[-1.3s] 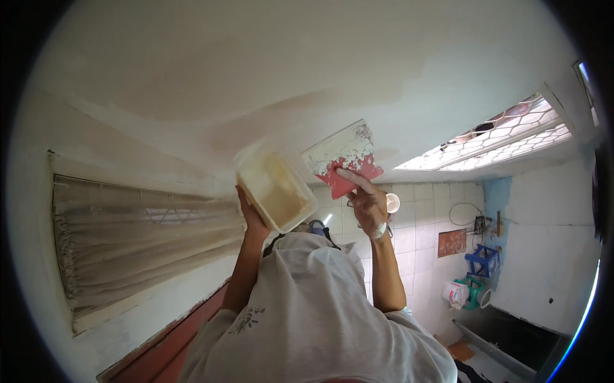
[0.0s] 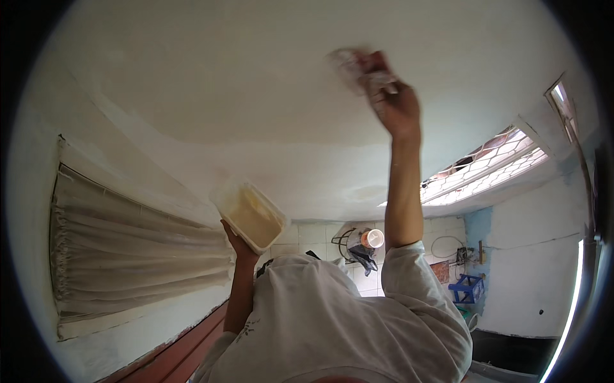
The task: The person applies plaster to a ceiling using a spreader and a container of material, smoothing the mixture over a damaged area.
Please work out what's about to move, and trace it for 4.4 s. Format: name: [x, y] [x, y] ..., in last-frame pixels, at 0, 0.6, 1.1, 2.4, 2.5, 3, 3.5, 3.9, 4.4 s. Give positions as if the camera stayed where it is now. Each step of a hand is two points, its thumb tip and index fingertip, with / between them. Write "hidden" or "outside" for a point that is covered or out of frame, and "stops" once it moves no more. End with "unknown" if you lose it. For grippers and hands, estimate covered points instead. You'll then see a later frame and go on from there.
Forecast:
red plaster spreader: [360, 70] [387, 65] [381, 62] [461, 63] [421, 80] [482, 83] [307, 128] [391, 129] [434, 82]
right hand: [388, 68]/[374, 53] [410, 77]/[405, 66] [407, 74]/[397, 59] [461, 92]/[457, 75] [426, 108]/[426, 104] [476, 110]/[478, 96] [322, 133]/[308, 126] [397, 135]/[387, 126] [435, 105]/[421, 80]

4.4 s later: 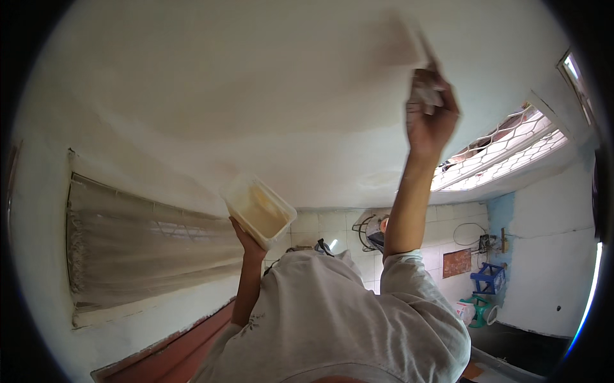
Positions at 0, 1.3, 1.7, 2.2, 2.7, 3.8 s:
red plaster spreader: [427, 56] [436, 36] [319, 102] [432, 71] [427, 14] [291, 195]
left hand: [231, 219]/[249, 204] [234, 211]/[253, 197] [237, 206]/[256, 193] [233, 210]/[252, 195] [229, 207]/[248, 192] [230, 227]/[247, 208]
right hand: [431, 81]/[413, 55] [459, 56]/[442, 41] [347, 94]/[333, 95] [439, 84]/[426, 73] [460, 39]/[462, 39] [305, 207]/[303, 203]

